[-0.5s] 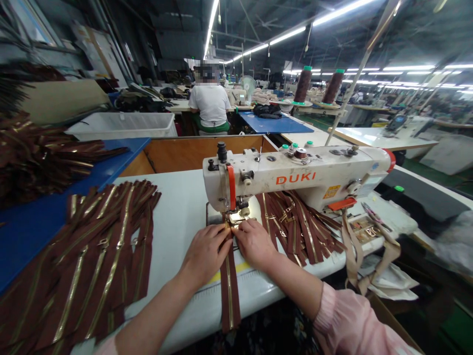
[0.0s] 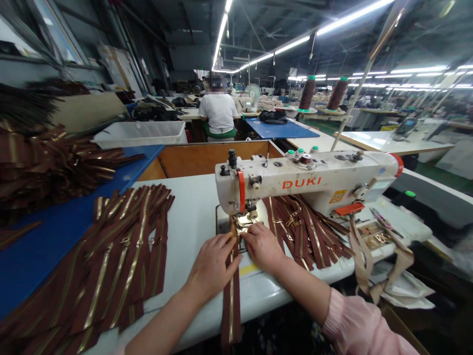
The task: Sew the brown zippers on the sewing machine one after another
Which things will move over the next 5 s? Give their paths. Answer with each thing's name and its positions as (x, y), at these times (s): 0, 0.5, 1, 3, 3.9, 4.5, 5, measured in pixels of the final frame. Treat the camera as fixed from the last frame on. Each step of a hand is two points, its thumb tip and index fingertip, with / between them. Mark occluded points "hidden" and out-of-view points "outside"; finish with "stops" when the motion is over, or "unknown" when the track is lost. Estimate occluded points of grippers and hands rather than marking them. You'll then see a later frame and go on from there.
brown zipper with gold teeth: (233, 284) (217, 272) (90, 206) hidden hidden hidden hidden
brown zipper with gold teeth: hidden hidden hidden (314, 255) (210, 255) (232, 238) (233, 230)
left hand: (239, 256)/(238, 242) (197, 307)/(220, 288) (101, 205)/(105, 203) unknown
right hand: (247, 241)/(243, 241) (246, 258)/(241, 258) (275, 252)/(273, 244) (316, 228)/(295, 231) unknown

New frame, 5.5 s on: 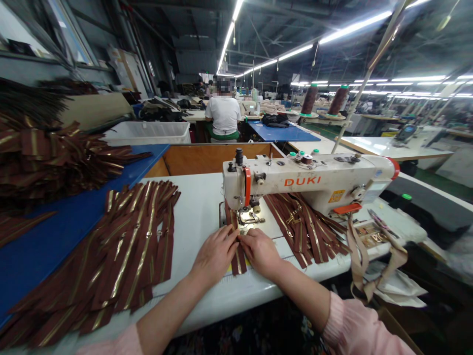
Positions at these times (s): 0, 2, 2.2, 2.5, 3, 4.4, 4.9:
right hand: (242, 243)/(238, 244) (236, 213)/(235, 212) unknown

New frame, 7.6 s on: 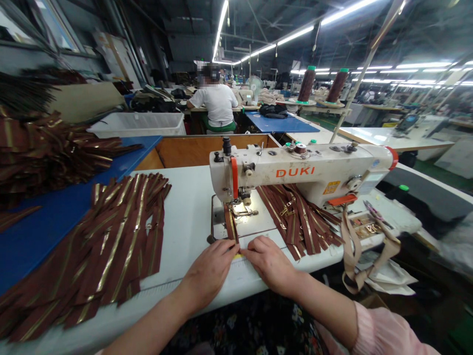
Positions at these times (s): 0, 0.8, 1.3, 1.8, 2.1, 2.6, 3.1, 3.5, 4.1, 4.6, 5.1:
brown zipper with gold teeth: (230, 225) (229, 222) (230, 222) (230, 222) (230, 222) (229, 220) (228, 213) (229, 211) (228, 211) (217, 218) (208, 221)
right hand: (247, 260)/(238, 253) (244, 232)/(237, 231) (237, 234)/(237, 236) (236, 236)/(235, 233) (236, 237)/(235, 234) (235, 232)/(237, 233) (234, 224)/(235, 225) (234, 223)/(233, 223) (237, 223)/(238, 226) (237, 223)/(237, 227) (242, 245)/(234, 246)

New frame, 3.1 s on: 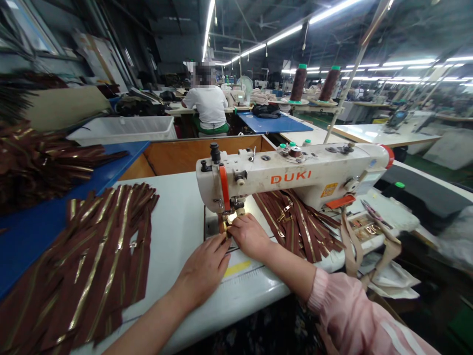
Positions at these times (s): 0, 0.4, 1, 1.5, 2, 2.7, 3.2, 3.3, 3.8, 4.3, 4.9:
brown zipper with gold teeth: (222, 223) (223, 221) (223, 221) (210, 231) (201, 235) (177, 289) (148, 301) (150, 301) (154, 298) (154, 297) (158, 296)
left hand: (228, 254)/(232, 242) (227, 247)/(228, 232) (224, 235)/(226, 226) (206, 259)/(211, 260) (197, 255)/(205, 260) (129, 339)/(160, 290) (187, 278)/(207, 259) (205, 267)/(220, 254) (219, 249)/(224, 252) (218, 249)/(225, 249) (215, 252)/(227, 246)
right hand: (229, 235)/(230, 236) (229, 234)/(228, 233) (233, 233)/(234, 236) (232, 234)/(233, 238) (238, 259)/(230, 260) (221, 248)/(221, 251) (219, 241)/(218, 242) (217, 241)/(218, 241) (238, 241)/(229, 240) (230, 238)/(228, 241) (231, 236)/(231, 240)

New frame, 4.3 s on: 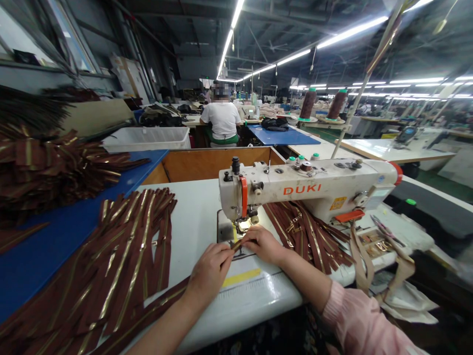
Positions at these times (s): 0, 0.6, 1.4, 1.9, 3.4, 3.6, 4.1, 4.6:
brown zipper with gold teeth: (174, 294) (176, 294) (236, 293) (235, 297) (243, 296) (243, 295) (242, 290) (243, 289)
left hand: (231, 253)/(237, 254) (228, 256)/(238, 252) (235, 259)/(241, 268) (230, 263)/(244, 257) (233, 250)/(242, 242) (233, 248)/(242, 239) stops
right hand: (242, 244)/(240, 247) (243, 242)/(242, 246) (240, 241)/(241, 244) (240, 240)/(240, 242) (243, 252)/(245, 255) (242, 251)/(244, 253) stops

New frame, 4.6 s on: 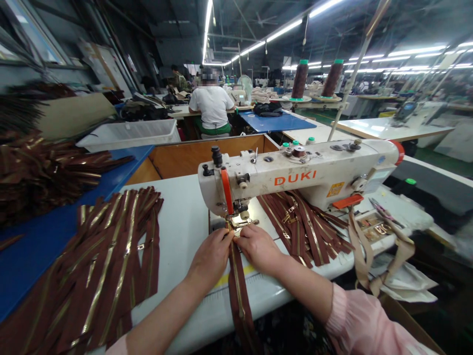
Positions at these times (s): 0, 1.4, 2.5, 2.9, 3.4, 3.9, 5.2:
brown zipper with gold teeth: (238, 286) (247, 297) (246, 297) (243, 297) (242, 295) (242, 298) (240, 288)
left hand: (227, 242)/(235, 234) (237, 293)/(250, 271) (238, 287)/(253, 273) (231, 280)/(246, 271) (233, 264)/(244, 258) (233, 265)/(244, 258) (228, 256)/(240, 247)
right hand: (237, 244)/(237, 246) (248, 258)/(238, 258) (244, 266)/(240, 266) (244, 270)/(242, 268) (245, 272)/(241, 266) (244, 270)/(242, 267) (242, 259)/(242, 258)

